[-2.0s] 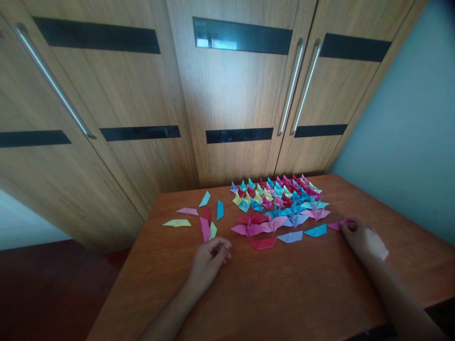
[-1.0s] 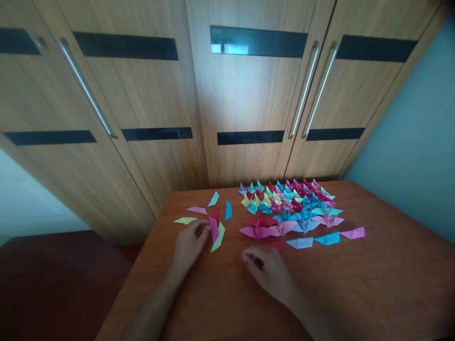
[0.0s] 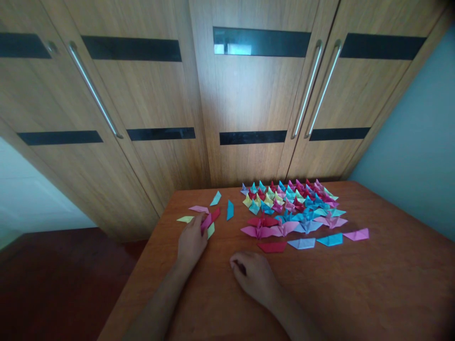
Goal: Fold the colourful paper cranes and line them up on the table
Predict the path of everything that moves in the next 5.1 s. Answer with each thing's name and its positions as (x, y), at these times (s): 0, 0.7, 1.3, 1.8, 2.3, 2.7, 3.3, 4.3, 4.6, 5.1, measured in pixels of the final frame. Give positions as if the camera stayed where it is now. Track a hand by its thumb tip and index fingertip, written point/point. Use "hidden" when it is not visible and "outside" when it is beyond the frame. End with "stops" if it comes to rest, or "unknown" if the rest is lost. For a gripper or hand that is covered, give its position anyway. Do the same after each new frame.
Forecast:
magenta folded paper: (206, 223) (220, 224) (249, 255) (288, 268) (289, 261) (292, 257) stops
pale green folded paper: (211, 230) (211, 230) (211, 230) (211, 230) (211, 230) (211, 230) (211, 230) (208, 238) (221, 241) (237, 255)
left hand: (204, 228)/(207, 214) (221, 230)/(219, 230) (247, 258)/(246, 263) (292, 317)/(291, 284) (314, 330)/(302, 283) (317, 322)/(305, 277) (288, 298)/(289, 268) (206, 240)/(207, 235) (222, 244)/(219, 243) (241, 264)/(236, 261)
right hand: (237, 264)/(231, 269) (239, 256)/(234, 252) (252, 252)/(248, 263) (300, 272)/(299, 272) (308, 277)/(297, 264) (308, 272)/(299, 261) (296, 270)/(288, 256) (234, 266)/(223, 263) (234, 256)/(232, 248) (237, 253)/(240, 265)

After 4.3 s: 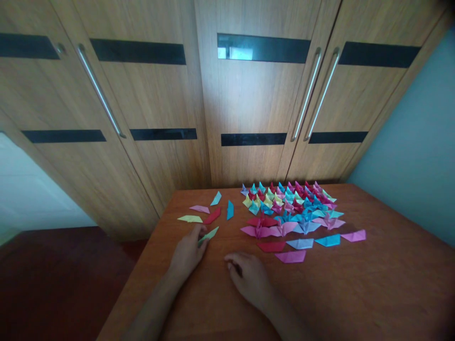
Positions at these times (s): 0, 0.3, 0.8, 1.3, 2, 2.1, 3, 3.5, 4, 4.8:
pale green folded paper: (209, 235) (222, 237) (238, 252) (240, 253) (296, 244) (316, 245) (318, 252) (322, 250) stops
left hand: (206, 239)/(207, 234) (222, 242)/(219, 242) (240, 262)/(236, 259) (241, 262)/(238, 271) (238, 257)/(236, 264) (237, 254)/(235, 262) (234, 249)/(236, 260) (233, 248)/(235, 258) (193, 224)/(196, 215) (187, 226)/(190, 224)
right hand: (234, 264)/(223, 261) (234, 254)/(232, 247) (237, 251)/(240, 263) (242, 245)/(242, 262) (304, 248)/(302, 253) (322, 250)/(319, 253) (327, 252)/(333, 258) (313, 245)/(314, 247) (237, 263)/(238, 269) (237, 269)/(238, 274)

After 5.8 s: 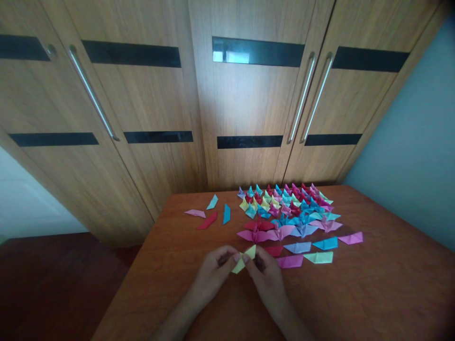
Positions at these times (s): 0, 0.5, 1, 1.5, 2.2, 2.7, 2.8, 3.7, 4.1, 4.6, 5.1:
yellow folded paper: (244, 260) (245, 256) (260, 269) (307, 248) (350, 255) stops
blue folded paper: (227, 214) (227, 214) (227, 214) (227, 214) (227, 214) (227, 214) (227, 214) (227, 214) (226, 218) (223, 245) (224, 248)
pale turquoise folded paper: (213, 203) (213, 203) (213, 203) (213, 203) (213, 203) (213, 203) (213, 203) (213, 203) (215, 203) (215, 222) (211, 227)
left hand: (241, 257)/(241, 264) (243, 262)/(239, 267) (251, 273)/(249, 278) (245, 265)/(246, 274) (246, 269)/(249, 280) (247, 270)/(250, 281) (247, 270)/(250, 281) (224, 214)/(223, 206) (227, 219)/(225, 211) (221, 252)/(225, 233) (226, 254)/(227, 238)
right hand: (245, 255)/(244, 261) (242, 259)/(242, 264) (261, 267)/(263, 280) (314, 250)/(311, 250) (358, 252)/(372, 249) (358, 250)/(364, 246) (360, 249)/(366, 246) (228, 268)/(221, 272) (227, 267)/(221, 271) (230, 266)/(220, 269) (239, 256)/(231, 256)

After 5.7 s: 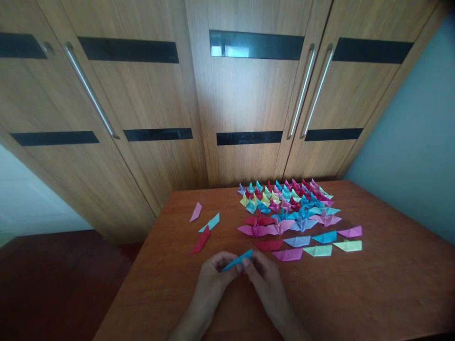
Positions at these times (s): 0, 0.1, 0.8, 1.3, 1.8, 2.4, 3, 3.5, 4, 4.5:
blue folded paper: (238, 260) (242, 264) (287, 269) (277, 269) (277, 266) (275, 271) stops
light pink folded paper: (196, 211) (196, 211) (196, 211) (196, 211) (196, 211) (196, 211) (196, 208) (194, 209) (234, 220) (283, 260)
left hand: (243, 263)/(241, 264) (247, 267)/(245, 267) (280, 301)/(289, 275) (297, 334)/(289, 285) (302, 337)/(291, 288) (262, 285)/(266, 257) (197, 213)/(193, 211) (192, 214)/(193, 209) (232, 223)/(232, 221) (270, 264)/(272, 262)
right hand: (247, 258)/(247, 272) (246, 264)/(249, 275) (292, 269)/(294, 279) (294, 267)/(297, 271) (294, 267)/(296, 272) (275, 254)/(274, 262) (215, 248)/(214, 253) (216, 249)/(214, 255) (241, 228)/(240, 228) (290, 253)/(289, 258)

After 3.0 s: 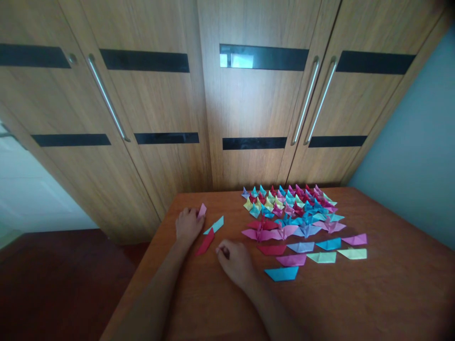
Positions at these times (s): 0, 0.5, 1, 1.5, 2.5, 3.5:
light pink folded paper: (202, 210) (200, 212) (240, 224) (288, 265) (314, 271) (317, 271)
left hand: (203, 216)/(199, 213) (197, 216)/(198, 211) (238, 226)/(237, 224) (275, 268)/(276, 266) (263, 257)/(267, 260) (209, 245)/(205, 244)
right hand: (220, 250)/(219, 256) (221, 252)/(219, 258) (246, 231)/(244, 232) (294, 258)/(294, 263) (327, 266)/(331, 258) (237, 261)/(228, 253)

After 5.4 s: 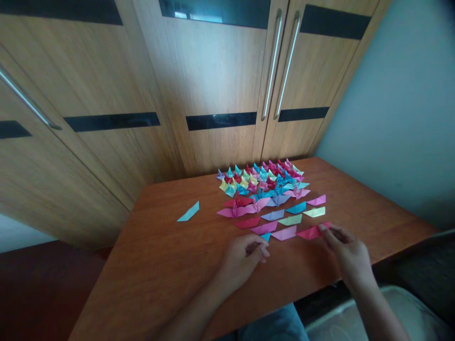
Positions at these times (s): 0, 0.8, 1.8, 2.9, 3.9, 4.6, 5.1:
pale turquoise folded paper: (189, 212) (189, 212) (189, 213) (202, 217) (262, 238) (333, 221) (332, 218)
left hand: (265, 247)/(269, 249) (224, 232)/(226, 232) (188, 216)/(188, 212) (203, 223)/(204, 216) (249, 243)/(252, 244) (225, 228)/(228, 233) (225, 231)/(229, 235)
right hand: (320, 227)/(319, 226) (315, 221)/(319, 222) (202, 233)/(197, 236) (207, 223)/(208, 214) (272, 231)/(268, 233) (337, 217)/(342, 218) (339, 214)/(342, 213)

